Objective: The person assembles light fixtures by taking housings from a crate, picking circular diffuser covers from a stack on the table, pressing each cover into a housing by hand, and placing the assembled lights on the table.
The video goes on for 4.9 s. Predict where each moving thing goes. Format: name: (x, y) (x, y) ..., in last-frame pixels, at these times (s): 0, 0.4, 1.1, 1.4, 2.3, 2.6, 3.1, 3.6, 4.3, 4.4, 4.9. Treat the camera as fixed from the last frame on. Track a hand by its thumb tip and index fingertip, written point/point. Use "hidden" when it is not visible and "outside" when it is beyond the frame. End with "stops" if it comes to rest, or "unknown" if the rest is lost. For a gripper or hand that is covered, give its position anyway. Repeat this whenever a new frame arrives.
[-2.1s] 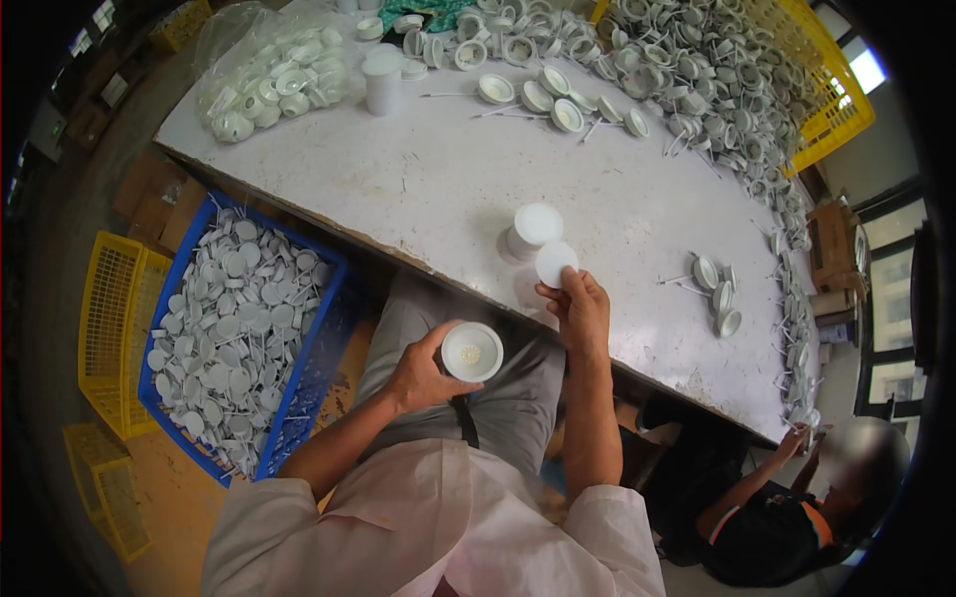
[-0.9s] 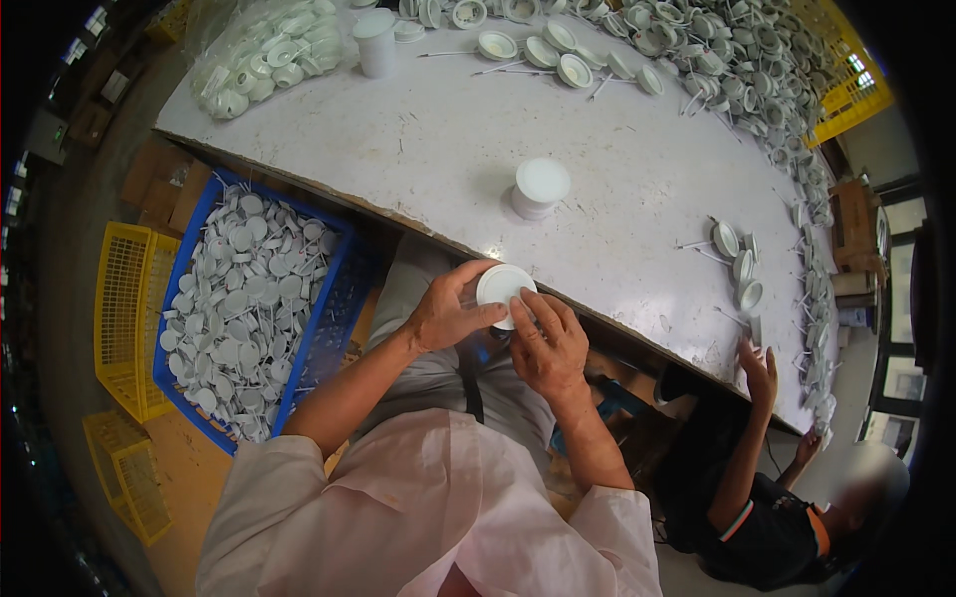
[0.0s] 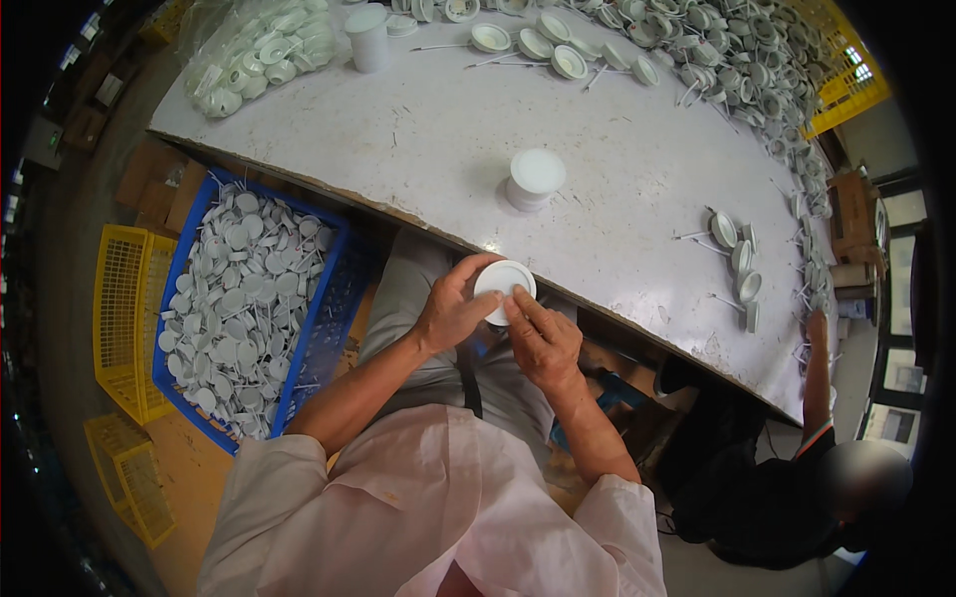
white round light housing with wire: (503, 291) (496, 293) (242, 274) hidden hidden hidden hidden hidden hidden hidden hidden
white diffuser disc: (503, 291) (496, 293) (242, 274) hidden hidden hidden hidden hidden hidden hidden hidden
white round light housing with wire: (751, 315) (751, 315) (751, 315) (752, 320) (465, 289) (466, 303) (476, 292) (513, 275) (515, 286) (515, 289) (360, 262)
white diffuser disc: (538, 170) (538, 170) (538, 170) (538, 170) (538, 170) (538, 172) (581, 213) (556, 277) (512, 286) (512, 289) (360, 262)
left hand: (497, 292)/(500, 263) (494, 278)/(495, 265) (230, 270)/(237, 269) (185, 317)/(190, 317) (471, 332)/(478, 263) (470, 340)/(470, 276) (481, 331)/(480, 268) (507, 312)/(510, 246) (511, 299)/(513, 259) (509, 300)/(512, 260) (349, 248)/(365, 240)
right hand: (516, 326)/(509, 305) (510, 327)/(503, 303) (748, 312)/(775, 330) (738, 317)/(756, 329) (528, 296)/(540, 244) (561, 171)/(570, 185) (597, 213)/(590, 222) (568, 274)/(563, 270) (521, 283)/(532, 280) (520, 284)/(533, 286) (636, 267)/(661, 259)

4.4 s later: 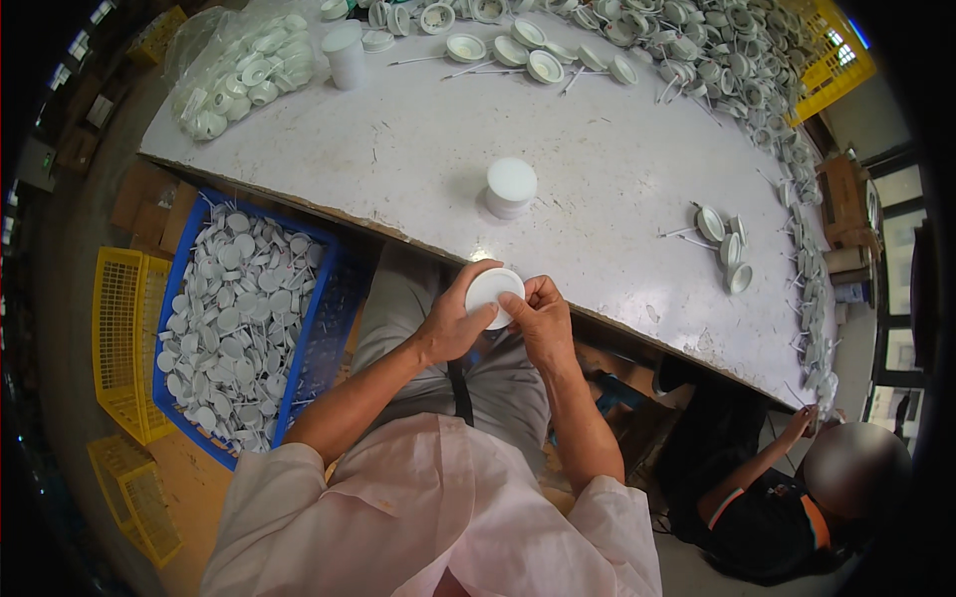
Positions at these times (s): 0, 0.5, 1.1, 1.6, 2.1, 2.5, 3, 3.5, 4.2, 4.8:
white round light housing with wire: (494, 297) (348, 277) hidden hidden hidden hidden hidden hidden hidden hidden
white diffuser disc: (494, 297) (347, 277) hidden hidden hidden hidden hidden hidden hidden hidden
white round light housing with wire: (739, 278) (739, 278) (729, 260) (697, 228) (608, 282) (512, 324) (401, 286) (409, 295) (442, 277) (446, 284)
white diffuser disc: (511, 179) (511, 179) (511, 179) (511, 179) (511, 179) (511, 179) (511, 179) (539, 175) (468, 278) (452, 284)
left hand: (493, 309)/(495, 268) (336, 264)/(352, 255) (206, 344)/(202, 349) (271, 322)/(261, 308) (484, 351)/(488, 301) (521, 353)/(512, 285) (375, 293)/(433, 275) (399, 304)/(447, 288) (466, 304)/(477, 280) (456, 289)/(472, 277)
right hand: (504, 292)/(518, 293) (622, 268)/(647, 259) (713, 267)/(741, 265) (683, 234)/(723, 234) (593, 306)/(642, 269) (497, 358)/(530, 306) (544, 215)/(564, 200) (563, 180)/(562, 187) (498, 305)/(489, 283) (481, 317)/(464, 295)

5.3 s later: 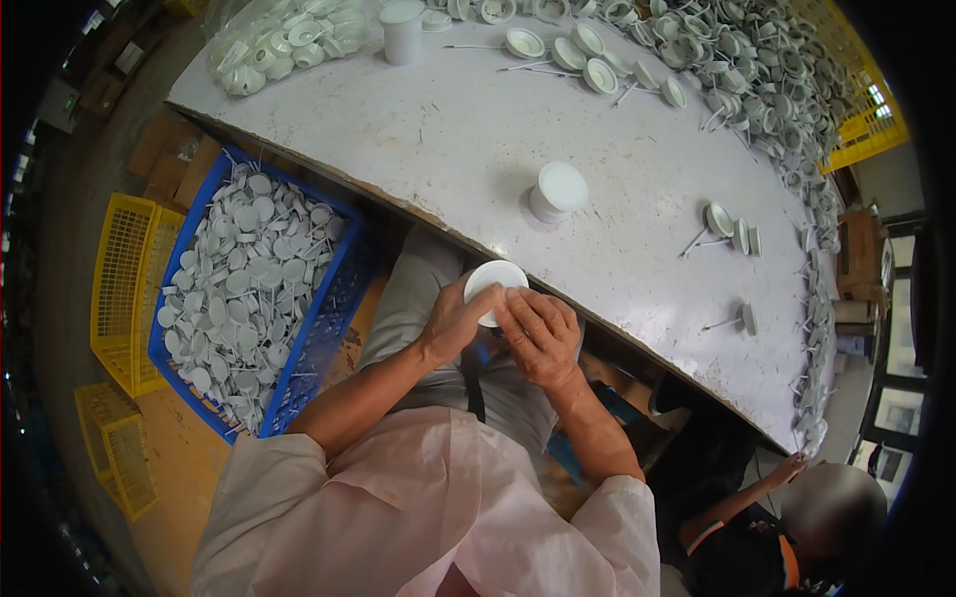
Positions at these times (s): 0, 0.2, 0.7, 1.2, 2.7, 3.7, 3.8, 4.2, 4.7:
white round light housing with wire: (496, 291) (490, 291) (487, 297) (491, 312) hidden hidden hidden hidden hidden
white diffuser disc: (496, 291) (491, 291) (487, 297) (490, 312) hidden hidden hidden hidden hidden
white round light housing with wire: (719, 221) (719, 221) (719, 221) (719, 221) (690, 209) (528, 305) (518, 304) (500, 300) (503, 287)
white diffuser disc: (562, 187) (562, 187) (562, 187) (562, 187) (562, 187) (562, 187) (562, 187) (564, 188) (585, 235)
left hand: (491, 289)/(505, 284) (490, 284)/(499, 284) (489, 290)/(498, 288) (500, 305)/(504, 301) (212, 296)/(207, 293) (540, 334)/(521, 276) (535, 333)/(516, 274) (518, 330)/(497, 271) (521, 320)/(504, 260)
right hand: (514, 327)/(503, 305) (508, 328)/(499, 308) (507, 333)/(504, 309) (512, 306)/(521, 308) (679, 244)/(683, 253) (525, 358)/(531, 356) (552, 339)/(557, 338) (584, 193)/(586, 219) (601, 243)/(590, 255)

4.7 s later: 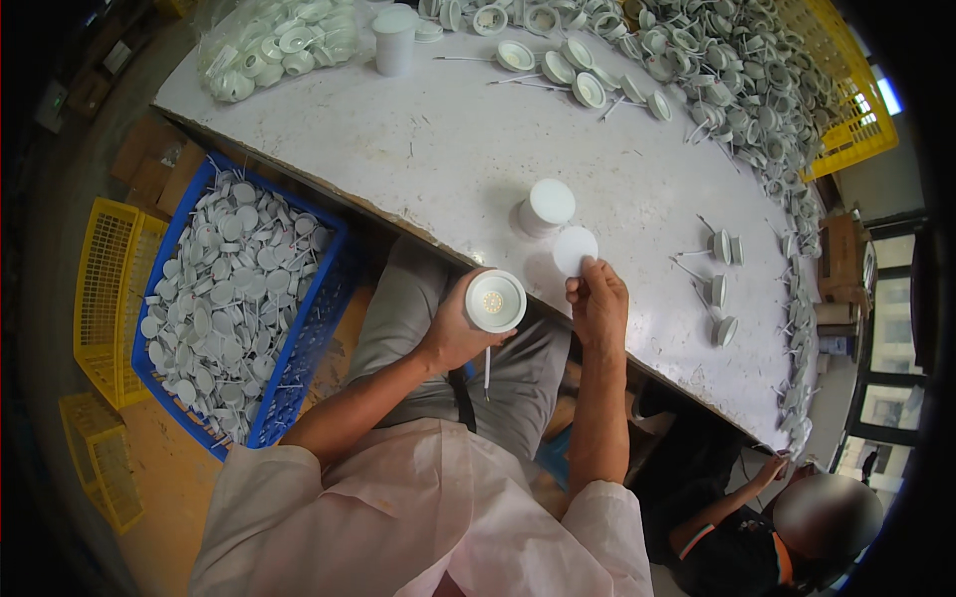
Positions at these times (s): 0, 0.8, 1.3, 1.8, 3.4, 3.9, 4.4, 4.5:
white round light housing with wire: (494, 301) (513, 306) (512, 313) (294, 265) hidden hidden hidden hidden
white diffuser disc: (575, 251) (507, 303) (503, 310) (288, 266) hidden hidden hidden hidden
white round light housing with wire: (721, 246) (721, 246) (721, 246) (721, 246) (490, 291) (486, 293) (494, 285) (490, 285)
white diffuser disc: (553, 201) (553, 201) (553, 201) (553, 201) (552, 200) (574, 209) (550, 264) (546, 274)
left hand: (511, 334)/(494, 274) (510, 308)/(507, 273) (498, 313)/(500, 280) (294, 263)/(284, 251) (491, 329)/(483, 265) (489, 332)/(487, 279) (498, 331)/(497, 270) (496, 331)/(497, 269)
right hand: (589, 257)/(578, 269) (513, 339)/(519, 309) (513, 342)/(507, 315) (679, 251)/(697, 239) (571, 219)/(582, 219) (589, 216)/(589, 231) (565, 273)/(557, 272) (558, 280)/(552, 279)

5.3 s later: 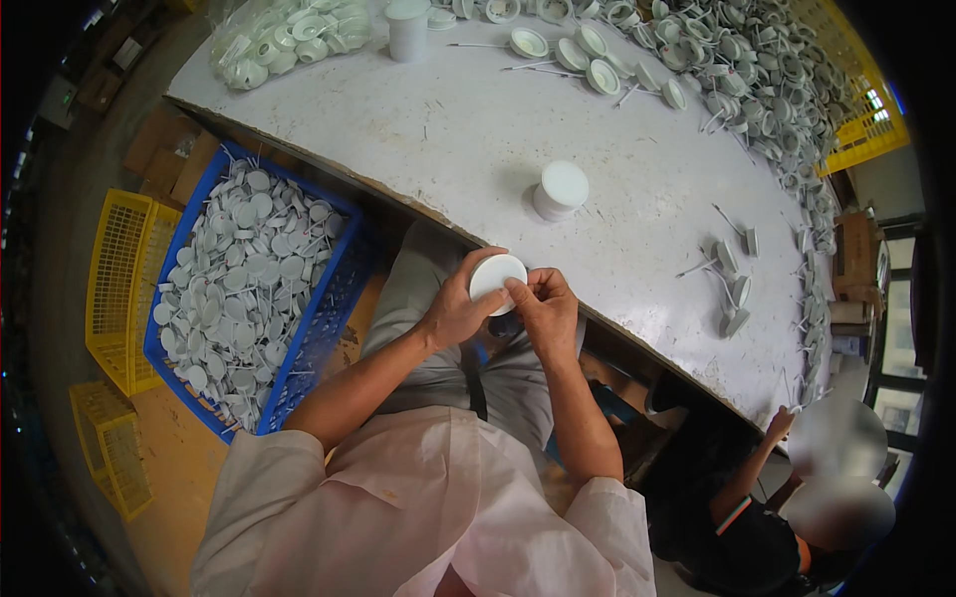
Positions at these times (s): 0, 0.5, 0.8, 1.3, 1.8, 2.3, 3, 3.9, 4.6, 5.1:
white round light housing with wire: (497, 284) (484, 294) (463, 291) hidden hidden hidden hidden hidden hidden hidden
white diffuser disc: (497, 284) (486, 294) (464, 291) hidden hidden hidden hidden hidden hidden hidden
white round light housing with wire: (724, 257) (724, 257) (724, 257) (721, 244) (637, 238) (472, 284) (479, 291) (511, 286) (503, 294) (502, 297)
white diffuser disc: (565, 184) (565, 184) (565, 184) (565, 184) (565, 184) (565, 184) (593, 218) (509, 287) (501, 295) (500, 298)
left hand: (503, 293)/(502, 254) (490, 300)/(495, 267) (456, 272)/(467, 263) (213, 269)/(209, 271) (435, 313)/(440, 295) (492, 317)/(478, 280) (498, 326)/(482, 274) (512, 294)/(508, 260) (505, 287)/(505, 268) (503, 289)/(503, 270)
right hand: (509, 283)/(522, 286) (498, 288)/(515, 299) (505, 287)/(517, 294) (692, 268)/(698, 278) (626, 304)/(627, 311) (550, 300)/(560, 307) (608, 223)/(603, 231) (524, 323)/(519, 300) (516, 328)/(508, 309) (520, 328)/(524, 309)

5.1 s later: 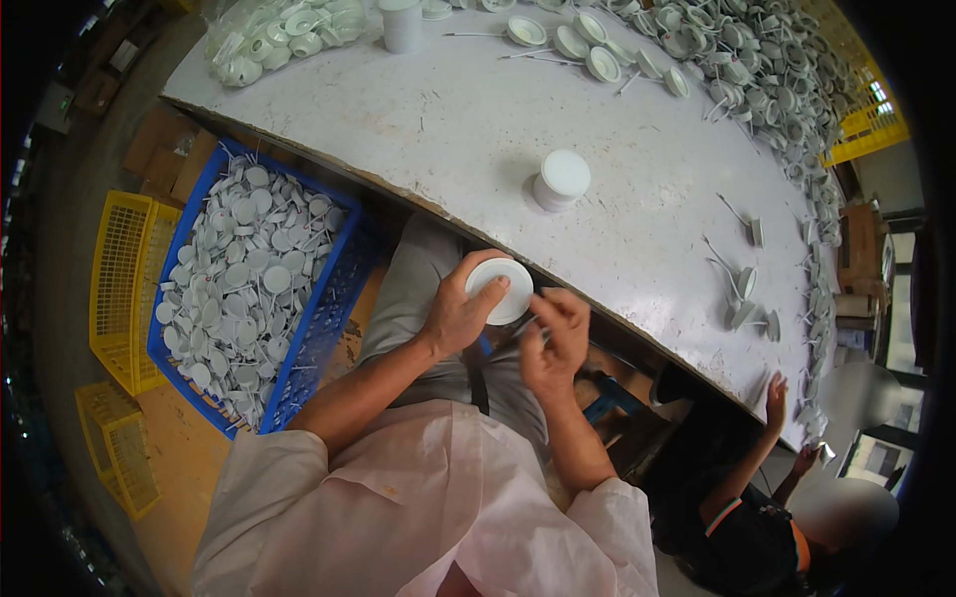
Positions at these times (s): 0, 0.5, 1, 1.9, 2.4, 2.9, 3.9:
white round light housing with wire: (499, 291) (506, 300) (308, 240) hidden hidden hidden hidden
white diffuser disc: (499, 291) (506, 300) (307, 241) hidden hidden hidden hidden
white round light housing with wire: (739, 315) (739, 315) (739, 315) (574, 313) (492, 284) (494, 290) (521, 274)
white diffuser disc: (565, 172) (565, 172) (565, 172) (565, 172) (565, 172) (575, 177) (562, 274)
left hand: (503, 281)/(503, 262) (510, 291)/(509, 269) (309, 239)/(303, 225) (539, 353)/(545, 271) (492, 322)/(479, 257) (495, 328)/(481, 264) (522, 314)/(511, 246)
right hand: (521, 321)/(523, 302) (517, 296)/(532, 305) (671, 289)/(697, 286) (576, 318)/(593, 278) (602, 193)/(606, 204) (600, 180)/(594, 199) (570, 277)/(571, 279)

